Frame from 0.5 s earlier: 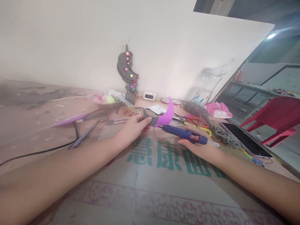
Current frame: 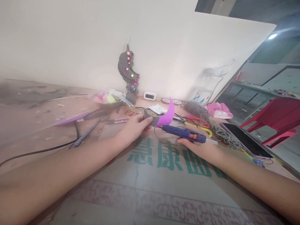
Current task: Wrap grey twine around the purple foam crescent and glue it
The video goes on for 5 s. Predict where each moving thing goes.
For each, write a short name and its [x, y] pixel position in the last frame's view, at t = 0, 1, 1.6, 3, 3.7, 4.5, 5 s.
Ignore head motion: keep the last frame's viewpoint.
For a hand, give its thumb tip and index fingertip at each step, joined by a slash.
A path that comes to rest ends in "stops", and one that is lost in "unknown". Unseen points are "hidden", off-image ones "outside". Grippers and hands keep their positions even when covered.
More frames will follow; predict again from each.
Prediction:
purple foam crescent: [165, 119] [166, 119] [165, 118] [167, 117] [166, 119] [166, 126] [164, 115]
blue hot glue gun: [185, 134] [185, 132] [186, 130] [191, 129] [188, 132] [173, 98] [174, 103]
right hand: [176, 138]/[180, 137] [177, 137]/[180, 132] [178, 135]/[182, 131] [180, 135]/[182, 130] [178, 136]/[183, 133] [171, 103]/[171, 102] [180, 103]/[180, 101]

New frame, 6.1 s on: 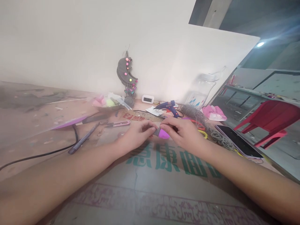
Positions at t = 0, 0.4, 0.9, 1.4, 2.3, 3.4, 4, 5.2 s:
purple foam crescent: [162, 133] [166, 135] [167, 137] [167, 137] [167, 136] [169, 138] [165, 130] [171, 126]
grey twine: [159, 129] [164, 128] [173, 123] [175, 125] [165, 116] [163, 130] [160, 124] [160, 127]
left hand: [157, 130]/[158, 130] [162, 142]/[159, 133] [162, 137]/[159, 134] [155, 129]/[158, 131] [155, 127]/[157, 116] [155, 126]/[154, 118] [151, 122]/[150, 114] [154, 131]/[157, 124]
right hand: [162, 126]/[161, 131] [166, 122]/[166, 129] [173, 122]/[173, 125] [176, 122]/[177, 124] [173, 119]/[169, 115] [165, 130]/[165, 132] [169, 127]/[165, 122] [164, 132]/[165, 140]

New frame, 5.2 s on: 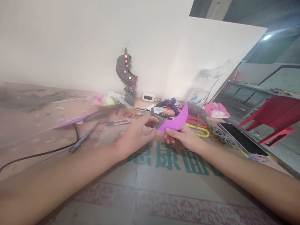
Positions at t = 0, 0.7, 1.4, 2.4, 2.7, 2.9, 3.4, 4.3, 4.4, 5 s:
purple foam crescent: [172, 124] [173, 124] [172, 126] [174, 121] [175, 122] [172, 121] [173, 123] [176, 121] [177, 121] [163, 139]
grey twine: [160, 124] [160, 121] [157, 124] [159, 122] [161, 128] [160, 126] [162, 128] [162, 127] [161, 127] [166, 126]
left hand: [155, 129]/[158, 122] [156, 130]/[158, 114] [158, 125]/[158, 126] [155, 122]/[151, 124] [159, 126]/[156, 128] [157, 125]/[155, 128] [158, 128]/[156, 131] [158, 126]/[155, 127] [157, 124]/[154, 129] [152, 124]/[154, 120]
right hand: [165, 130]/[165, 138] [165, 128]/[165, 137] [163, 131]/[164, 139] [164, 128]/[167, 133] [164, 129]/[169, 135] [165, 126]/[165, 129] [167, 124]/[168, 131] [166, 126]/[166, 129] [166, 127]/[165, 127] [165, 128]/[162, 131]

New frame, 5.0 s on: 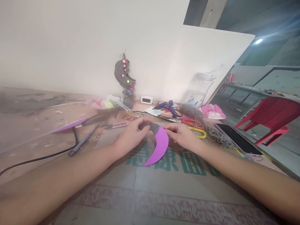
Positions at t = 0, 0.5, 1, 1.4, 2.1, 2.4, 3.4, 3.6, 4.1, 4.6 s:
purple foam crescent: [161, 141] [159, 133] [159, 133] [159, 133] [161, 136] [159, 137] [157, 140] stops
blue hot glue gun: [167, 106] [167, 106] [167, 106] [167, 106] [165, 106] [169, 103] [179, 133] stops
grey twine: [164, 128] [178, 125] [181, 125] [180, 172] [175, 177] stops
left hand: [150, 126]/[152, 123] [146, 123]/[147, 118] unknown
right hand: [163, 130]/[160, 133] [190, 126]/[191, 129] [193, 126]/[187, 134] [185, 123]/[177, 119] [165, 113]/[166, 110] [169, 110]/[170, 110] [173, 140]/[175, 140] [172, 140]/[176, 138] [171, 141]/[177, 140] [170, 141]/[177, 141]

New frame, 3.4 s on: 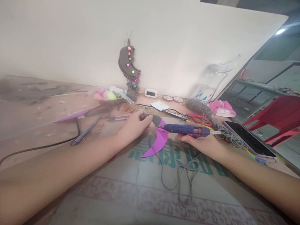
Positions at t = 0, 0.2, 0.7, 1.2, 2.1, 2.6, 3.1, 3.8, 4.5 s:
blue hot glue gun: [187, 129] [186, 130] [185, 131] [185, 131] [186, 129] [187, 127] [189, 126] [189, 124] [189, 93]
right hand: [179, 136]/[182, 136] [178, 136]/[182, 134] [176, 137]/[183, 137] [176, 137]/[183, 137] [178, 134]/[182, 129] [179, 132]/[182, 127] [179, 130]/[183, 128] [180, 128]/[184, 127] [185, 98]/[184, 100]

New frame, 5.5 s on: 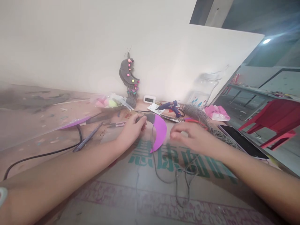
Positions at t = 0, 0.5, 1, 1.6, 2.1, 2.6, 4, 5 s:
purple foam crescent: [160, 128] [158, 125] [159, 128] [159, 133] [159, 136] [159, 138] [164, 149] [167, 138]
grey twine: [177, 174] [154, 161] [166, 160] [170, 154] [177, 130] [165, 133] [167, 133] [170, 126]
left hand: [147, 117]/[145, 123] [145, 114]/[144, 120] [147, 117]/[145, 123] [149, 120]/[147, 124] [150, 124]/[147, 126] [150, 124]/[148, 127] [157, 132]/[154, 137] [155, 123]/[151, 130]
right hand: [170, 132]/[173, 139] [156, 166]/[159, 165] [164, 147]/[165, 148] [170, 143]/[169, 148] [187, 114]/[182, 108] [168, 134]/[165, 132] [170, 129]/[169, 130] [172, 126]/[172, 133]

